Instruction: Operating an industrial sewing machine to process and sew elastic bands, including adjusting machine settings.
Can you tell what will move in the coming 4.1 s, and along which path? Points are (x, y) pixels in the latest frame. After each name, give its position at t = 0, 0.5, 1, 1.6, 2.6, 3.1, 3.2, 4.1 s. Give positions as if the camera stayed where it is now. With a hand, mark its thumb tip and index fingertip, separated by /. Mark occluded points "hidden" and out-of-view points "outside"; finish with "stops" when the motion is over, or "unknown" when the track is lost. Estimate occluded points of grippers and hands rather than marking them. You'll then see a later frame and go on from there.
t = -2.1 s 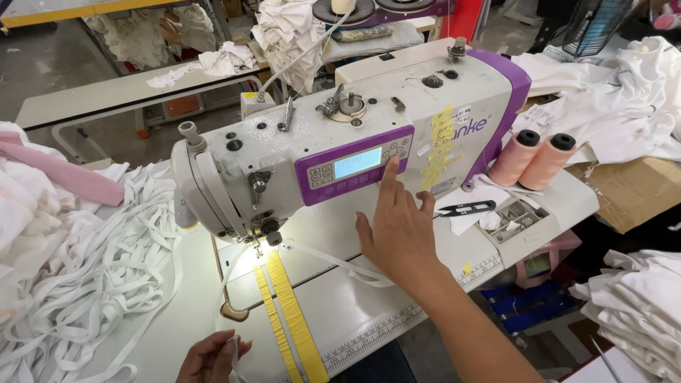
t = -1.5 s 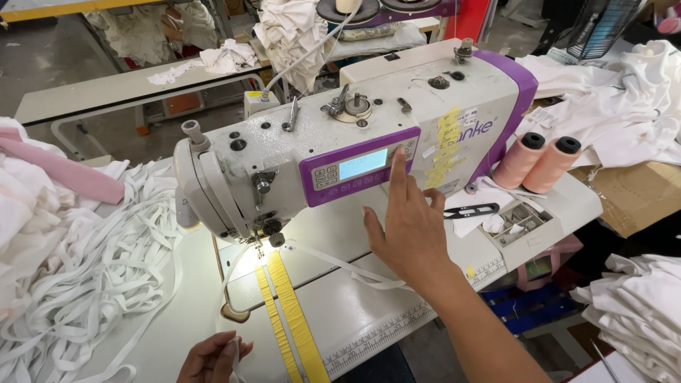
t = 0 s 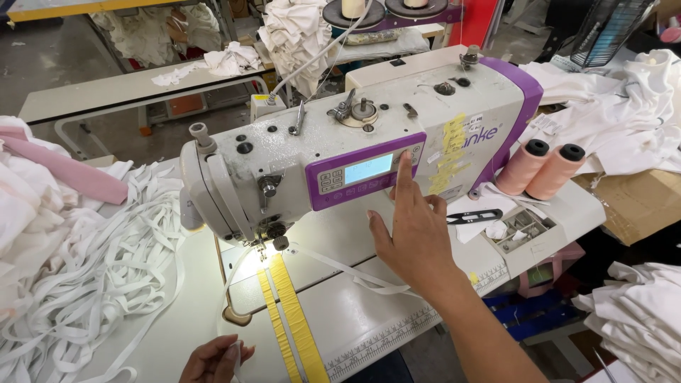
right hand: (371, 213)/(406, 155) (372, 222)/(410, 166) (373, 218)/(412, 164) (368, 224)/(405, 168) (374, 220)/(414, 164) stops

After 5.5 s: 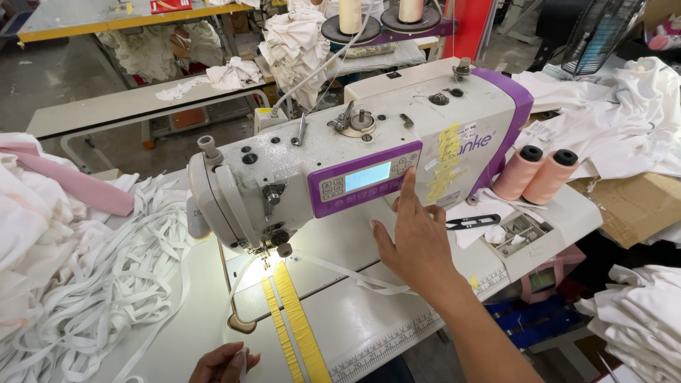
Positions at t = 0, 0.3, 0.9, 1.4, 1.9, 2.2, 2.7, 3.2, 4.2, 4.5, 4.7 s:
right hand: (375, 223)/(412, 171) (377, 225)/(414, 172) (378, 223)/(416, 169) (375, 222)/(414, 171) (376, 221)/(415, 171) (378, 226)/(416, 172) (373, 220)/(414, 170) (327, 265)/(356, 203) (312, 252)/(338, 193) (309, 252)/(337, 193) (306, 244)/(336, 194)

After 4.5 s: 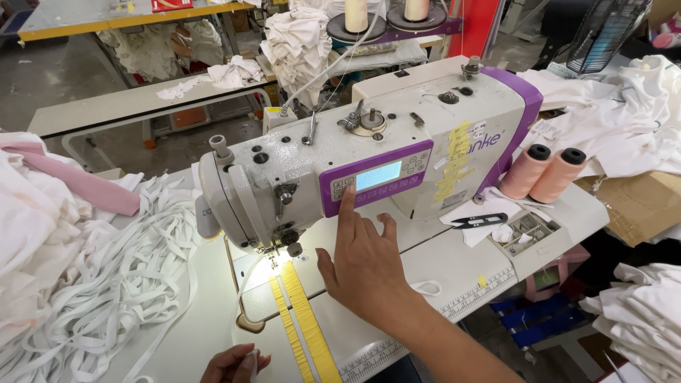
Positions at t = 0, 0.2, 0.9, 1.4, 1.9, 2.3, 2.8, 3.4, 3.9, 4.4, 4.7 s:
white elastic band: (246, 279) (245, 278) (247, 279) (249, 278) (248, 279) (247, 281) (247, 281) (246, 280) (218, 310) (200, 328) (201, 324)
left hand: (252, 357)/(252, 349) (249, 358)/(251, 349) (250, 356)/(252, 347) (251, 356)/(254, 347) (250, 358)/(253, 349) (250, 359)/(253, 350) (250, 361)/(253, 352) (278, 362)/(280, 355) (301, 373)/(301, 357) (305, 369)/(304, 353) (292, 377)/(301, 357)
right hand: (319, 249)/(348, 191) (316, 242)/(346, 192) (335, 259)/(361, 198) (317, 242)/(351, 189) (334, 262)/(364, 203) (333, 258)/(363, 198) (343, 255)/(377, 202) (329, 338)/(325, 296) (304, 380)/(297, 365) (313, 359)/(308, 363) (309, 362)/(310, 365)

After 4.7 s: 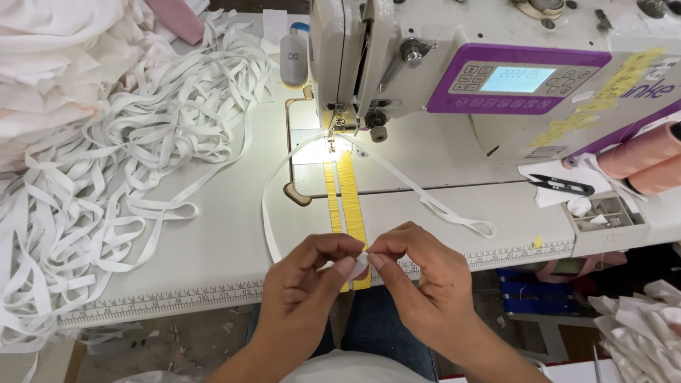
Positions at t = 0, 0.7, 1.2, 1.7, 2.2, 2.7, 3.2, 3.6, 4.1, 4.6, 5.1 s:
white elastic band: (269, 178) (273, 181) (280, 179) (279, 179) (281, 182) (293, 180) (334, 212) (344, 209) (337, 208) (339, 227) (313, 175)
left hand: (347, 263)/(358, 248) (355, 271)/(349, 262) (349, 270)/(358, 275) (352, 276)/(357, 275) (335, 272)/(346, 267) (337, 275)/(343, 262) (336, 293)/(336, 290) (336, 285)/(333, 290) (338, 282)/(337, 285) (340, 189)/(341, 195) (349, 224)/(352, 230)
right hand: (374, 256)/(373, 259) (370, 267)/(363, 262) (367, 271)/(357, 264) (368, 269)/(360, 268) (367, 291)/(345, 278) (345, 274)/(333, 273) (350, 295)/(344, 290) (351, 289)/(352, 295) (344, 280)/(348, 284) (363, 202)/(363, 191) (355, 228)/(359, 228)

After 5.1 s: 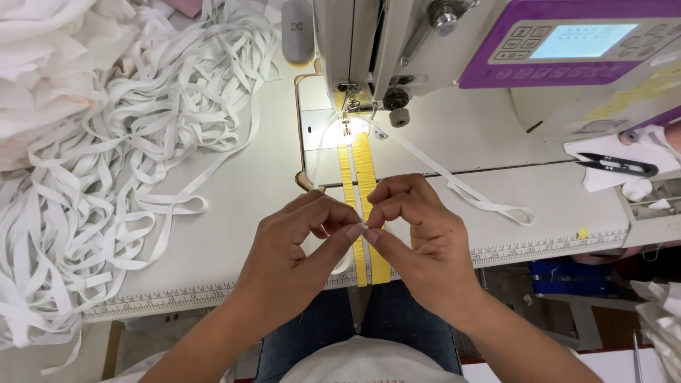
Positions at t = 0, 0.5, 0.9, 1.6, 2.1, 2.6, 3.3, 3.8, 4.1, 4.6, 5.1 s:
white elastic band: (317, 170) (272, 174) (312, 169) (350, 210) (352, 173) (353, 166) (357, 158) (356, 149) (357, 152) (357, 150) (355, 146)
left hand: (359, 227)/(362, 232) (355, 258)/(355, 265) (348, 262)/(350, 265) (336, 182)/(335, 181) (343, 139)/(335, 143) (345, 138)/(335, 144) (353, 139)/(351, 150) (348, 135)/(350, 142) (348, 136)/(346, 139) stops
right hand: (367, 229)/(371, 230) (374, 262)/(375, 254) (366, 259)/(364, 261) (383, 192)/(376, 187) (368, 155)/(352, 136) (364, 140)/(362, 139) (361, 138)/(365, 150) (366, 136)/(358, 137) (359, 137)/(369, 147) (360, 141)/(370, 146) (355, 138)/(364, 149)

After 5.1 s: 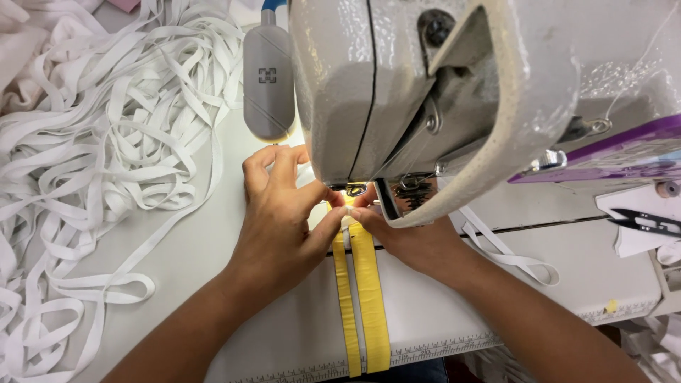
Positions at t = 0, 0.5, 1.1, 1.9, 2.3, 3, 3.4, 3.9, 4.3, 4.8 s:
left hand: (344, 208)/(337, 211) (326, 194)/(333, 200) (323, 194)/(321, 199) (320, 198)/(307, 219) (293, 204)/(293, 232) (304, 203)/(296, 231) (304, 202)/(298, 226) stops
right hand: (350, 208)/(361, 215) (361, 225)/(351, 204) (358, 230)/(352, 200) (387, 198)/(365, 201) (381, 190)/(365, 197) (372, 222)/(355, 238) (373, 228)/(385, 242) (379, 234)/(392, 254) (385, 234)/(399, 253) (412, 203)/(422, 213)

